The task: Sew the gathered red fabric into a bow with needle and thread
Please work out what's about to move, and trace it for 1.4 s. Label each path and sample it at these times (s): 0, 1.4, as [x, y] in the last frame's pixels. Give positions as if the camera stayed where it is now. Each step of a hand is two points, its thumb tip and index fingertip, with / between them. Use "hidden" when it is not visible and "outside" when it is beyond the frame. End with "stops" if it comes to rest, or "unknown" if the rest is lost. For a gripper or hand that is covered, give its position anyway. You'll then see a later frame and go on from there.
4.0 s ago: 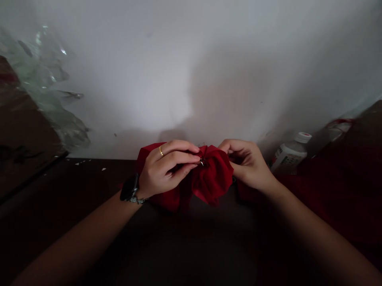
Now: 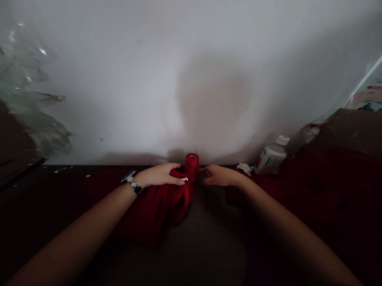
spool of red thread: [192, 166] [187, 160]
left hand: [187, 183]/[188, 172] [181, 180]/[178, 180]
right hand: [206, 183]/[199, 181] [203, 166]/[199, 163]

